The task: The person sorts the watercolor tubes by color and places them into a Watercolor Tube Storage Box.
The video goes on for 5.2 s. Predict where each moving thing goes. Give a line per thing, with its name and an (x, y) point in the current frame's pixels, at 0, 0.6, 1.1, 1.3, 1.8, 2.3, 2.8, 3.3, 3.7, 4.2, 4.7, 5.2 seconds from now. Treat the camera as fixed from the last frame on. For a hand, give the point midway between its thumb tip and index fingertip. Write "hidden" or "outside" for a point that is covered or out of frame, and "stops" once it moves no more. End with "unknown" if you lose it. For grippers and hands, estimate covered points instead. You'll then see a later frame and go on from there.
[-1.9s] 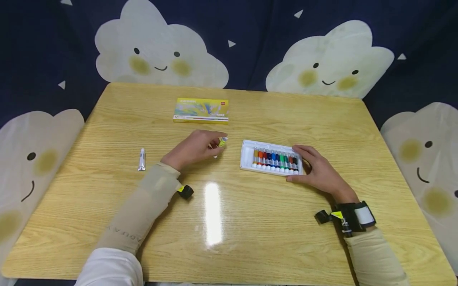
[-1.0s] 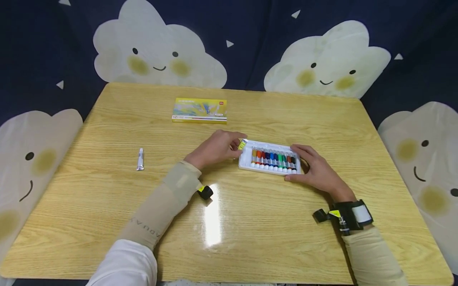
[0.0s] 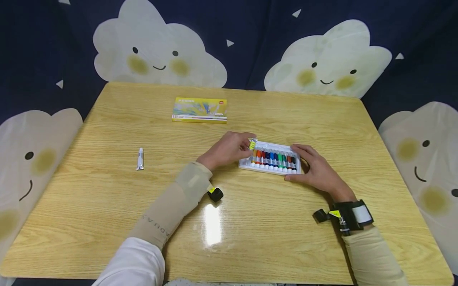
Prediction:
yellow watercolor tube: (252, 147) (252, 149) (251, 153) stops
left hand: (256, 145) (257, 149) (256, 151) (255, 155) (253, 159) (248, 154) (250, 153) (247, 154) (246, 150) (225, 143) (200, 141) (178, 135)

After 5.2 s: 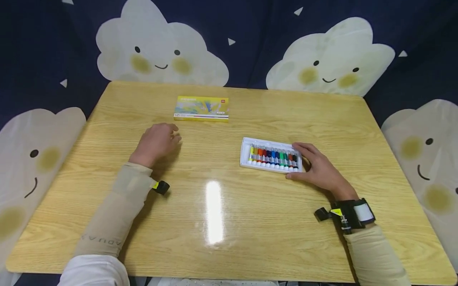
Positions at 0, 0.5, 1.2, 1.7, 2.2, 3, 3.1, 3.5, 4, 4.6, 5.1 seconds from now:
white watercolor tube: (143, 157) (143, 157) (142, 159) (147, 146) (162, 144) (175, 146) (179, 144) (195, 139) (219, 138) (243, 139) (250, 144)
left hand: (180, 134) (156, 135) (149, 157) (152, 144) (161, 142) (180, 145) (184, 144) (200, 139) (225, 138) (248, 138) (255, 142)

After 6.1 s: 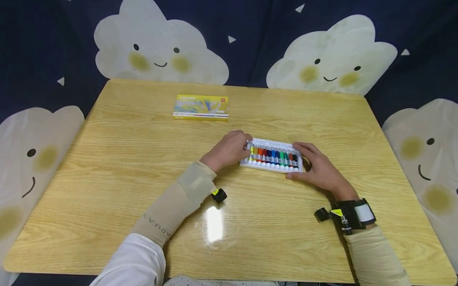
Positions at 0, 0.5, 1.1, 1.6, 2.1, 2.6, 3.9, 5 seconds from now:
left hand: (252, 146) (250, 147) (251, 145) (257, 147) (260, 149) (266, 156) (227, 118) (223, 108)

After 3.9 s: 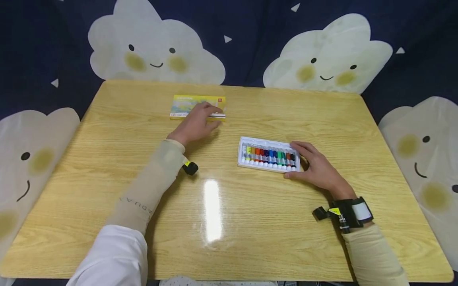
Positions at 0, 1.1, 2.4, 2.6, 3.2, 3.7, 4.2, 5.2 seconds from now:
yellow cardboard watercolor box: (198, 107) (199, 107) (194, 117) (196, 120) (201, 128) (204, 136) (206, 145) (208, 149)
left hand: (224, 118) (220, 108) (216, 119) unknown

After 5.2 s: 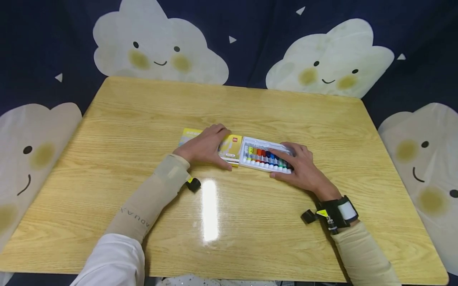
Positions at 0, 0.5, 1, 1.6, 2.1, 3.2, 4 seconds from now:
white plastic tray of paint tubes: (270, 156) (269, 156) (269, 157) (266, 157) (264, 157) (258, 157) (257, 158)
left hand: (234, 151) (236, 152) (237, 152) (239, 153) (239, 153) (242, 155) (244, 155)
right hand: (272, 163) (272, 163) (272, 164) (269, 165) (267, 164) (261, 164) (261, 164)

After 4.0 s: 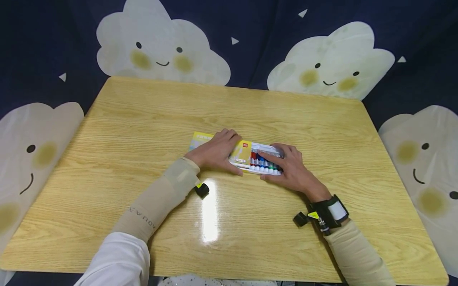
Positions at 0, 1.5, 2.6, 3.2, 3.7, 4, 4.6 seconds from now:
white plastic tray of paint tubes: (259, 158) (259, 158) (258, 159) (257, 156) (255, 156) (254, 156) (247, 157)
yellow cardboard watercolor box: (220, 152) (225, 153) (233, 154) stops
left hand: (245, 156) (251, 158) (259, 159) (254, 155) (253, 155) (253, 156) (256, 159)
right hand: (263, 165) (263, 164) (266, 160) (274, 157) (275, 156) (275, 158) (269, 161)

